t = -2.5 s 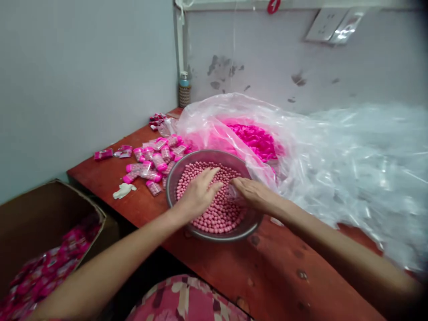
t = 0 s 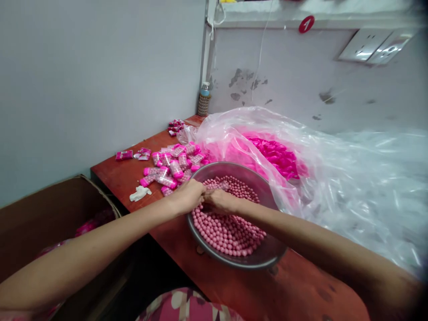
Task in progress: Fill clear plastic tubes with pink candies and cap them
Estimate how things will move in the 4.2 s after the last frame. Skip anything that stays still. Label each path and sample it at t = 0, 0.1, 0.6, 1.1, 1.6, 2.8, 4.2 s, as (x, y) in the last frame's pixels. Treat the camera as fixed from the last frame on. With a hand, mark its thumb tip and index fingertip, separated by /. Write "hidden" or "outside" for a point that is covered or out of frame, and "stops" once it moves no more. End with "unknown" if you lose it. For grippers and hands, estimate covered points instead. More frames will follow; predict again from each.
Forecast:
clear plastic candy tube: (207, 198) (206, 197) (225, 191) (236, 206) (236, 202) (239, 199) (228, 189)
left hand: (200, 196)/(203, 200) (198, 188)/(203, 191) (231, 196)/(234, 189) (233, 208)/(237, 210) (239, 204)/(240, 202) (239, 198)/(237, 194) (233, 190)/(235, 184)
right hand: (206, 205)/(207, 207) (210, 199)/(208, 201) (233, 196)/(227, 181) (239, 215)/(235, 206) (241, 209)/(243, 204) (244, 205)/(245, 203) (244, 188)/(241, 180)

